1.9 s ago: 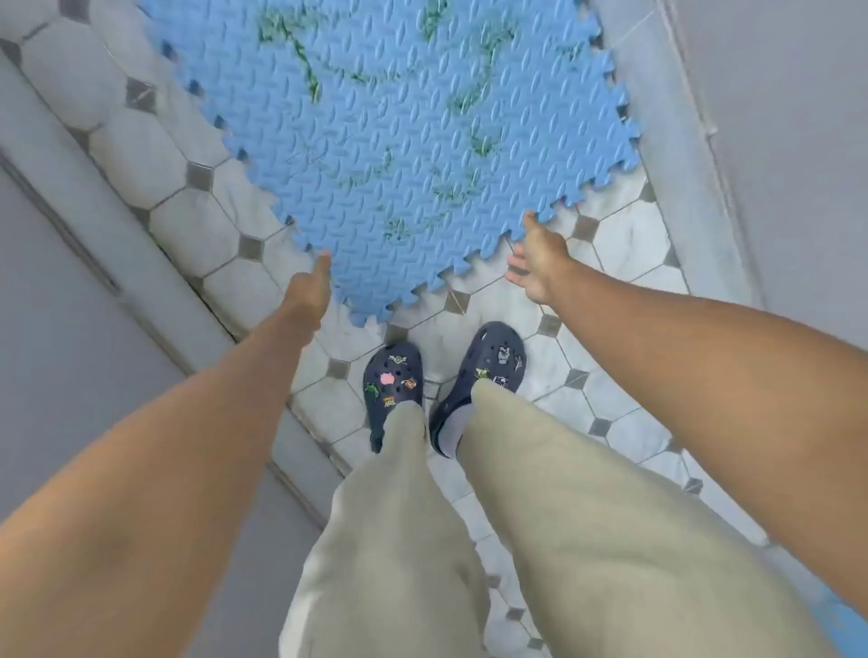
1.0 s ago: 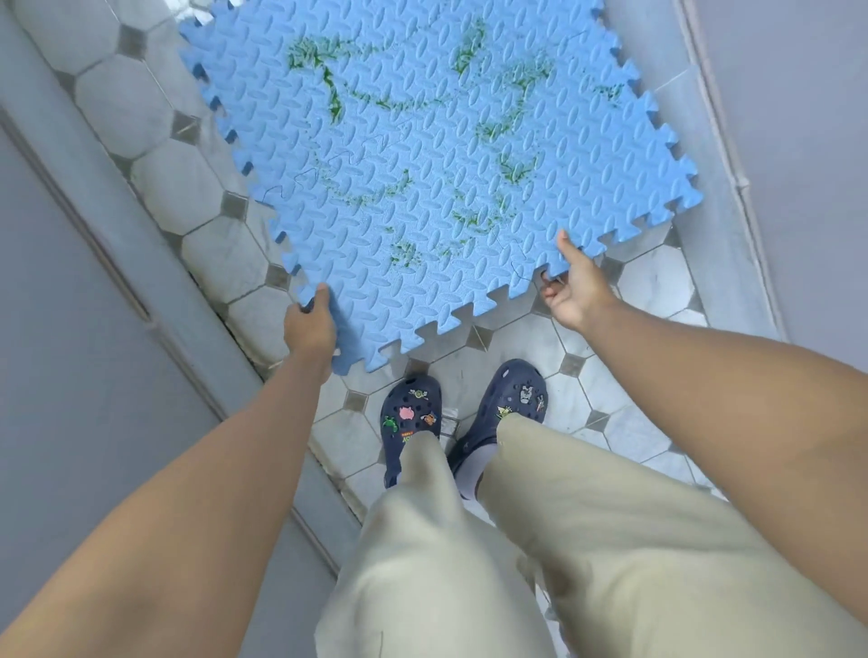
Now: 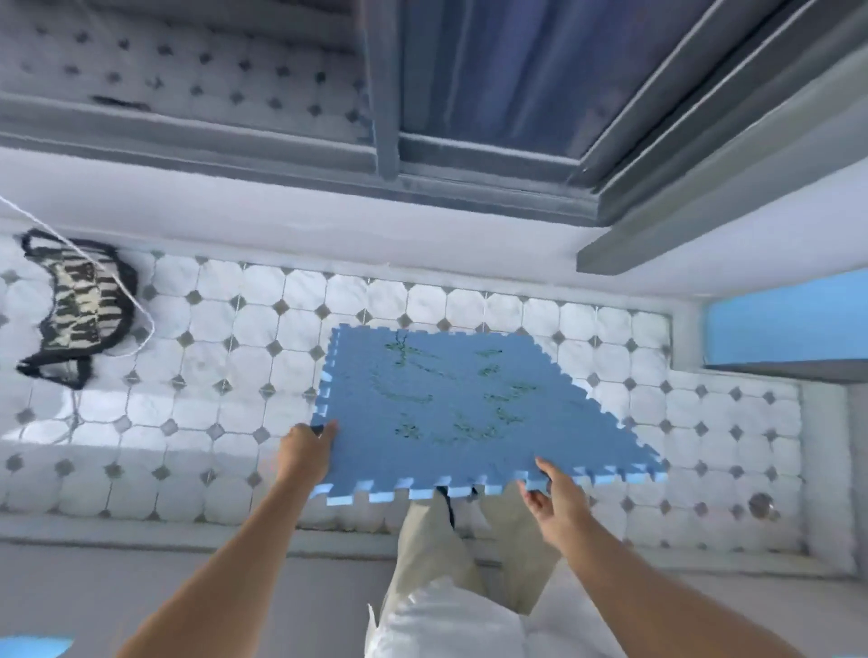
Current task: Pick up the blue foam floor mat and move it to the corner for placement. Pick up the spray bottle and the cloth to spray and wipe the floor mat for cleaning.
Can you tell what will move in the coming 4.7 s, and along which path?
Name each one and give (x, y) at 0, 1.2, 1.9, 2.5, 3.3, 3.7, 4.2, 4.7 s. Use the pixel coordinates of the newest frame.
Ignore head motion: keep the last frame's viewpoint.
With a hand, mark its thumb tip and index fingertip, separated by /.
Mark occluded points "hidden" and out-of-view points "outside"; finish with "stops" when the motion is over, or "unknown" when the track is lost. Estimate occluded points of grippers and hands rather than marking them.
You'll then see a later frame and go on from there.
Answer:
blue foam floor mat: (454, 400) (762, 508) (799, 515) (766, 482) (740, 477) (738, 476) (733, 469) (733, 469)
left hand: (334, 422)/(321, 445) (855, 427)/(833, 398) (862, 404)/(824, 389) (820, 415)/(812, 403) (776, 418)/(769, 405) (791, 424)/(759, 406) outside outside
right hand: (530, 462)/(535, 466) outside outside (819, 522)/(799, 520) (789, 519)/(770, 515) (788, 528)/(773, 527) outside outside

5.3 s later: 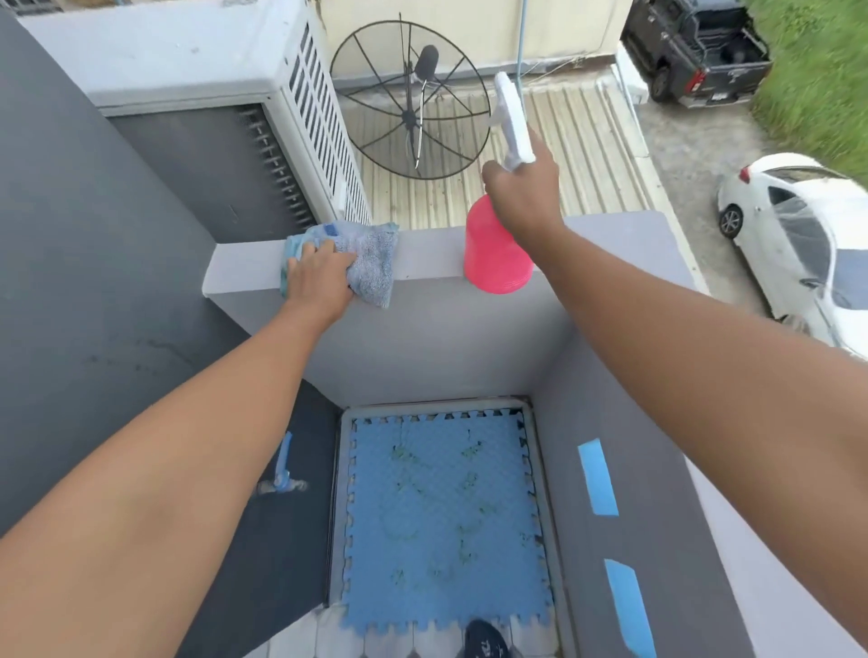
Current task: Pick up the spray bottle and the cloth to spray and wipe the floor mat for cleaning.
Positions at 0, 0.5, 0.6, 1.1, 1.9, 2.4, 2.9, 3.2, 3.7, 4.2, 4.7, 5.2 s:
pink spray bottle: (499, 228) (489, 437) (484, 510) (477, 640) (489, 621) (483, 624) (486, 628) (484, 650) stops
gray-blue cloth: (346, 261) (378, 381) (378, 433) (365, 542) (370, 567) (367, 559) (363, 561) (367, 554) (384, 546) (411, 558) (426, 568) (369, 518)
left hand: (350, 289)/(350, 262) (357, 365)/(364, 360) (362, 419)/(365, 414) (361, 546)/(363, 534) (368, 570)/(367, 563) (366, 575)/(365, 568) (363, 569)/(360, 562) (366, 565)/(363, 555) (394, 567)/(391, 560) (404, 582)/(401, 565) (426, 596)/(424, 588) (366, 540)/(360, 531)
right hand: (496, 176)/(491, 135) (471, 348)/(464, 348) (460, 420)/(451, 429) (436, 582)/(436, 567) (428, 605)/(435, 603) (425, 603)/(443, 614) (443, 578)/(452, 591) (449, 586)/(457, 611) (441, 589)/(453, 609) (449, 586)/(460, 606) (447, 591)/(456, 611) (454, 581)/(462, 601)

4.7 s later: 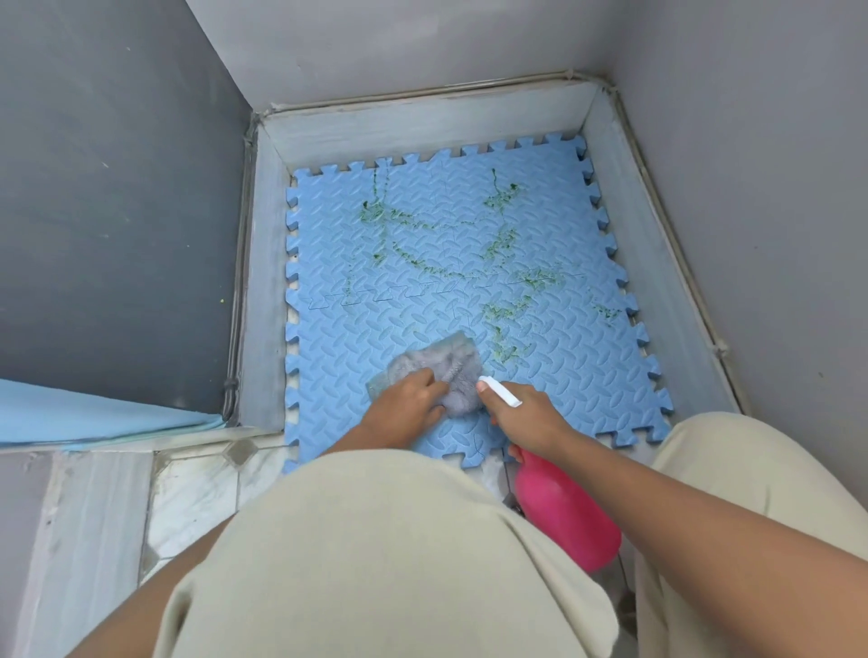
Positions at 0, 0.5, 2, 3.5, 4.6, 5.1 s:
pink spray bottle: (560, 495) (558, 485) (545, 469) (552, 411) (558, 378) (521, 369)
gray-blue cloth: (434, 373) (328, 311) (380, 317) (495, 249) (446, 288) (324, 292)
left hand: (438, 406)/(433, 398) (321, 332)/(309, 321) (388, 335)/(377, 326) (495, 265)/(497, 252) (436, 315)/(450, 300) (320, 317)/(315, 300)
right hand: (480, 379)/(499, 415) (493, 361)/(510, 399) (525, 338)/(522, 386) (603, 317)/(580, 341) (525, 281)/(517, 321) (437, 271)/(458, 313)

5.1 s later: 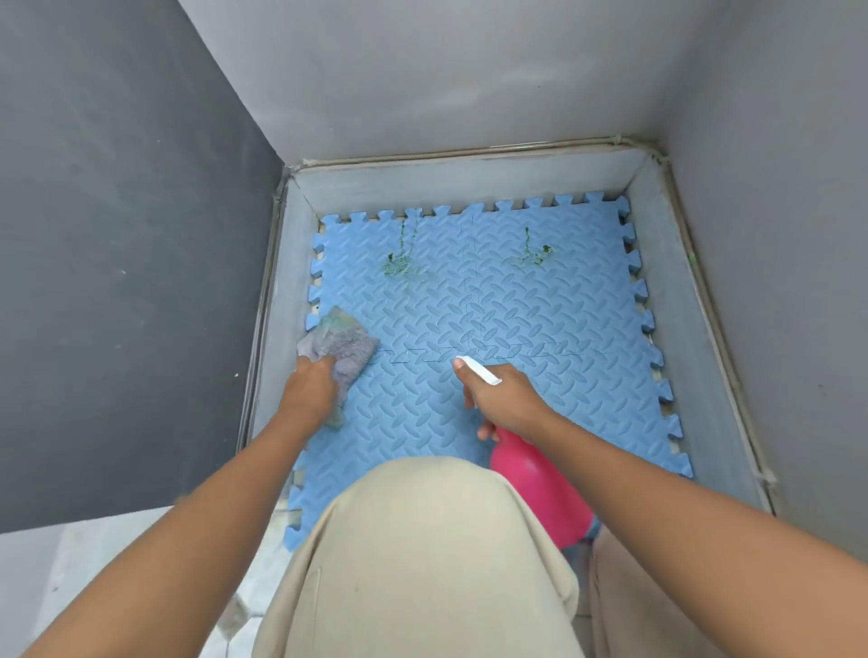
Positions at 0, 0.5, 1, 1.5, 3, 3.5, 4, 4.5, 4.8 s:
pink spray bottle: (536, 478) (481, 459) (514, 413) (550, 397) (539, 399) (620, 402) (643, 400) (643, 404) (655, 404)
gray-blue cloth: (339, 353) (326, 377) (351, 296) (369, 246) (334, 306) (469, 252) (550, 230) (599, 290) (605, 251)
left hand: (333, 380)/(330, 359) (323, 388)/(312, 383) (349, 284)/(337, 281) (358, 272)/(349, 258) (338, 315)/(326, 315) (495, 252)/(480, 253) (525, 236)/(526, 224) (606, 317)/(600, 310) (580, 259)/(586, 238)
right hand: (454, 359)/(473, 402) (420, 331)/(438, 377) (488, 293)/(483, 337) (516, 277)/(512, 321) (496, 270)/(502, 332) (637, 268)/(609, 323) (655, 271)/(626, 323) (665, 274)/(631, 316) (678, 277)/(645, 325)

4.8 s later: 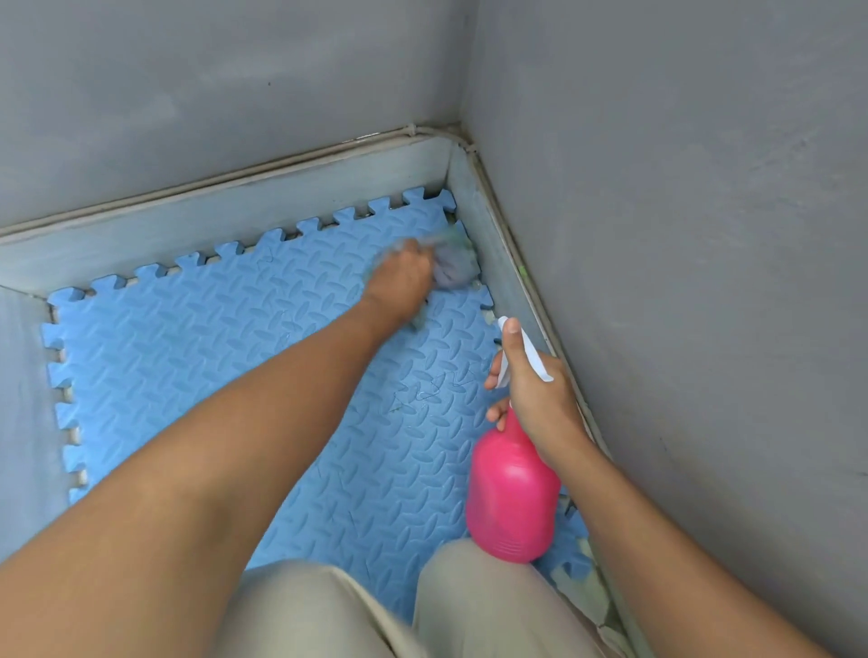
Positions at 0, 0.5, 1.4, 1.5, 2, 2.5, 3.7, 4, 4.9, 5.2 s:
pink spray bottle: (513, 479) (510, 476) (381, 513) (394, 516) (425, 501) (442, 489) (372, 547) outside outside outside
gray-blue cloth: (441, 265) (272, 259) (98, 462) (97, 458) (229, 399) (108, 406) (149, 608) outside outside outside
left hand: (416, 280)/(416, 252) (256, 281)/(242, 265) (103, 494)/(85, 498) (104, 488)/(83, 494) (260, 419)/(256, 402) (109, 442)/(94, 428) outside/(138, 638) outside outside outside
right hand: (508, 317)/(489, 372) (472, 318)/(463, 373) (200, 431)/(283, 466) (210, 452)/(291, 481) (269, 405)/(331, 440) (310, 378)/(354, 426) (217, 558)/(217, 549) outside outside outside

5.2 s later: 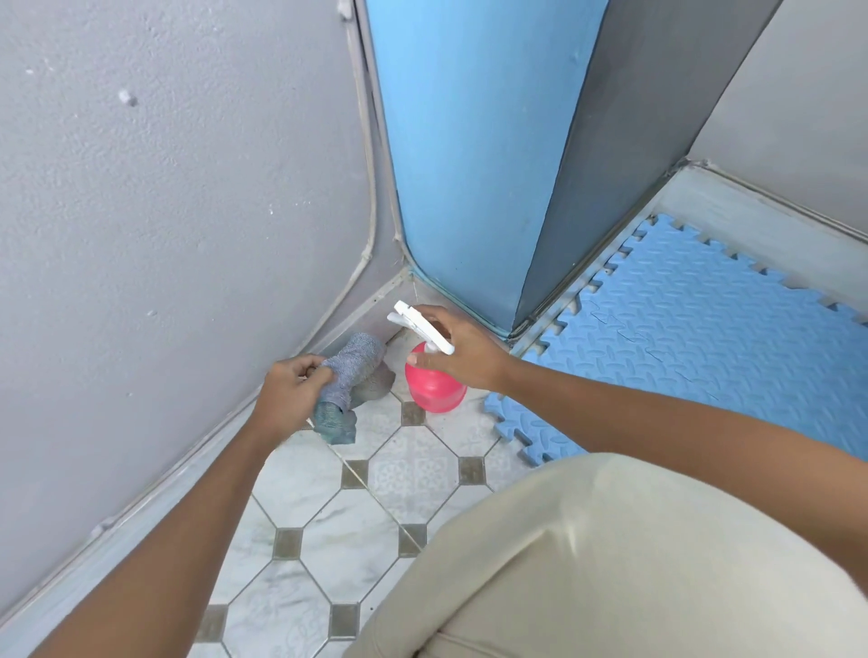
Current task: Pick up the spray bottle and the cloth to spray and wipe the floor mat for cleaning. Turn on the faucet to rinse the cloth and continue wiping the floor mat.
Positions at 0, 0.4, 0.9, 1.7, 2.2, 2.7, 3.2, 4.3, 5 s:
gray-blue cloth: (349, 383) (361, 385) (560, 357) (801, 255) (819, 296) (817, 289) (784, 314) (697, 339) (658, 336)
left hand: (332, 376)/(336, 379) (347, 365)/(354, 368) (529, 313)/(546, 301) outside outside outside outside outside (559, 398)/(554, 350)
right hand: (413, 361)/(413, 313) (424, 374)/(424, 325) (583, 360)/(595, 359) (851, 235)/(839, 226) (861, 276)/(861, 270) (860, 264)/(860, 261) (815, 286)/(816, 290) (729, 324)/(725, 327) (665, 361)/(658, 338)

